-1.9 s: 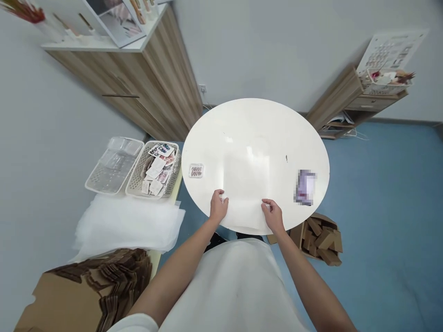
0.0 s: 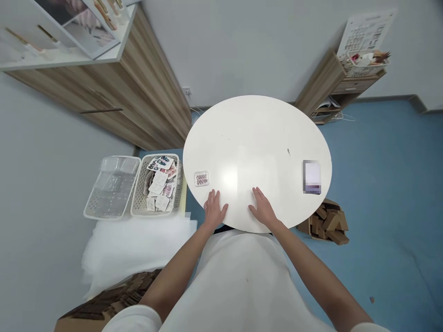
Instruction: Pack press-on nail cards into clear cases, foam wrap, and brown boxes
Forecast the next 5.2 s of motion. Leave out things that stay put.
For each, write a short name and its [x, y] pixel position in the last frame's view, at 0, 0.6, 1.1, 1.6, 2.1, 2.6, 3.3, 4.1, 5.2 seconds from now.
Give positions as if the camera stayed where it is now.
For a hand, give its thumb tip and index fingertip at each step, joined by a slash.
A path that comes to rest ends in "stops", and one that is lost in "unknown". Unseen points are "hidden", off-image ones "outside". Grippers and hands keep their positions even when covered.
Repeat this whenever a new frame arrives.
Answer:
white foam wrap sheet: [237, 183] [237, 183] [237, 183] [237, 183] [237, 183] [269, 186] [260, 191] [263, 187] [260, 177]
clear case with press-on nails: [201, 179] [202, 180] [234, 189] [258, 195] [254, 195] [254, 195] [254, 195] [254, 201] [252, 195]
left hand: [226, 204]/[220, 192] [200, 193]/[194, 182] [227, 202]/[225, 187] [254, 209]/[253, 193] [254, 215]/[252, 203] [243, 214]/[248, 212] [239, 209]/[239, 212] [255, 217]/[259, 205] [245, 191]/[245, 192]
right hand: [252, 206]/[253, 189] [203, 190]/[210, 178] [236, 200]/[238, 188] [265, 209]/[263, 197] [266, 217]/[264, 212] [270, 213]/[268, 213] [273, 205]/[273, 209] [265, 215]/[262, 209] [266, 190]/[262, 188]

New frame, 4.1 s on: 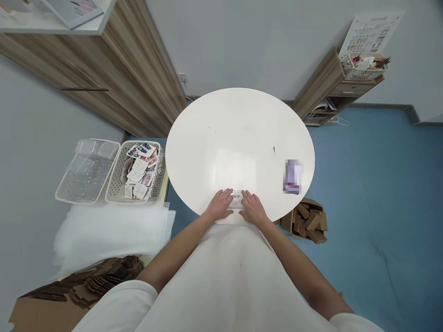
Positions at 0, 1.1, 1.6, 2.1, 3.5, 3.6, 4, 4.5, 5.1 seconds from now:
white foam wrap sheet: [236, 183] [234, 177] [236, 177] [236, 183] [225, 189] [225, 190] [230, 189] stops
left hand: [232, 212]/[237, 201] [225, 186]/[225, 187] [238, 198]/[241, 183] [235, 205]/[239, 189] [220, 205]/[214, 198] [218, 204]/[210, 196] [224, 207]/[223, 207] [227, 210]/[227, 203] [227, 216]/[231, 198]
right hand: [242, 211]/[240, 204] [246, 187]/[243, 184] [247, 185]/[245, 183] [249, 200]/[257, 191] [235, 204]/[234, 195] [234, 206]/[233, 197] [232, 206]/[232, 199] [233, 204]/[233, 200] [235, 217]/[230, 200]

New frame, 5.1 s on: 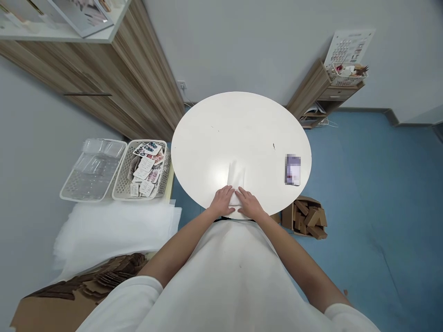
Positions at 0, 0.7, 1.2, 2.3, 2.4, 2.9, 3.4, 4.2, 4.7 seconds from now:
white foam wrap sheet: [236, 184] [238, 182] [237, 182] [230, 183] [224, 182] [190, 171] [184, 165] stops
left hand: [233, 209]/[236, 191] [231, 192]/[232, 189] [230, 189]/[228, 180] [229, 196]/[223, 188] [224, 195]/[217, 188] [190, 185]/[185, 178] [185, 180]/[178, 170] [195, 204]/[192, 196] [151, 267]/[149, 255]
right hand: [241, 210]/[235, 193] [243, 189]/[243, 193] [244, 189]/[247, 180] [236, 196]/[236, 185] [230, 196]/[229, 184] [194, 183]/[197, 173] [184, 179]/[191, 167] [202, 200]/[202, 189] [163, 251]/[162, 243]

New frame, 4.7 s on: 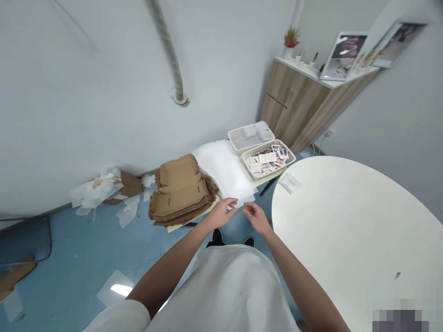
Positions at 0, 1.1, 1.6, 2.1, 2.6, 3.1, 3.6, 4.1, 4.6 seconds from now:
brown cardboard mailer box: [179, 180] [178, 183] [181, 183] [184, 181] [202, 179] [244, 187] [338, 228] [330, 240] [329, 237]
left hand: [237, 209]/[239, 202] [184, 205]/[186, 208] [175, 210]/[179, 210] [179, 204]/[178, 196] [176, 198]/[172, 189] [215, 181]/[217, 175] [304, 211]/[308, 200] [307, 238]/[312, 218] [303, 236]/[323, 229]
right hand: [244, 210]/[244, 205] [182, 211]/[183, 207] [185, 209]/[191, 196] [204, 198]/[208, 181] [220, 190]/[228, 180] [269, 209]/[263, 210] [360, 280]/[354, 269] [351, 278]/[367, 282] [351, 256]/[348, 255]

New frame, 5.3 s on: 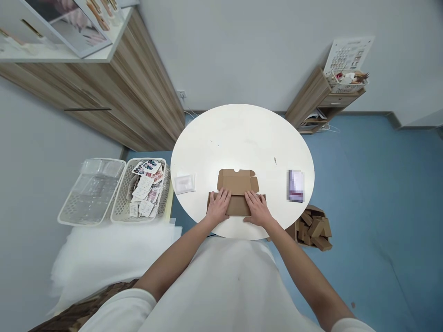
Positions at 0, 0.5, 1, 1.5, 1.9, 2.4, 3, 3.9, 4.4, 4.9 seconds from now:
brown cardboard mailer box: [237, 193] [236, 192] [236, 191] [235, 192] [235, 194] [235, 193] [236, 194] [238, 195] [242, 191] [244, 183]
left hand: [228, 216]/[232, 192] [214, 211]/[205, 196] [211, 203]/[211, 199] [219, 203]/[218, 200] [218, 206]/[216, 205] [220, 208]/[214, 197] [227, 221]/[221, 191] [234, 224]/[225, 195] [237, 216]/[222, 196] [234, 204]/[230, 196]
right hand: [244, 218]/[244, 193] [243, 216]/[243, 193] [243, 215]/[242, 193] [240, 217]/[239, 193] [242, 222]/[240, 194] [239, 221]/[239, 194] [258, 209]/[266, 196] [255, 206]/[257, 205] [257, 204]/[258, 202] [260, 201]/[259, 194]

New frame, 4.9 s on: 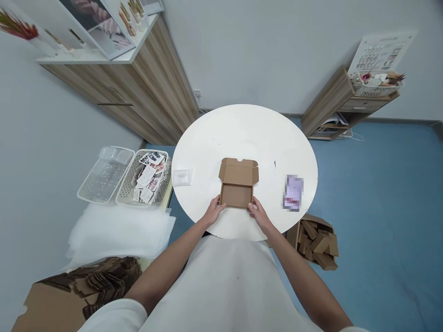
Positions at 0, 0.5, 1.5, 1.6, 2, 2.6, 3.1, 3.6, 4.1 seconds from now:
white foam wrap sheet: [182, 177] [182, 177] [182, 176] [181, 176] [186, 179] [237, 188] [239, 195] stops
left hand: [224, 204]/[223, 195] [225, 205]/[222, 194] [177, 182]/[174, 175] [176, 182]/[176, 175] [179, 184]/[180, 176] [228, 195]/[229, 190] [233, 205]/[235, 196] [220, 182]/[218, 179] [212, 168]/[221, 174]
right hand: [250, 204]/[253, 197] [251, 205]/[255, 197] [186, 183]/[193, 174] [187, 183]/[192, 173] [192, 185]/[194, 176] [242, 199]/[241, 193] [243, 208]/[240, 198] [257, 192]/[259, 187] [265, 168]/[252, 175]

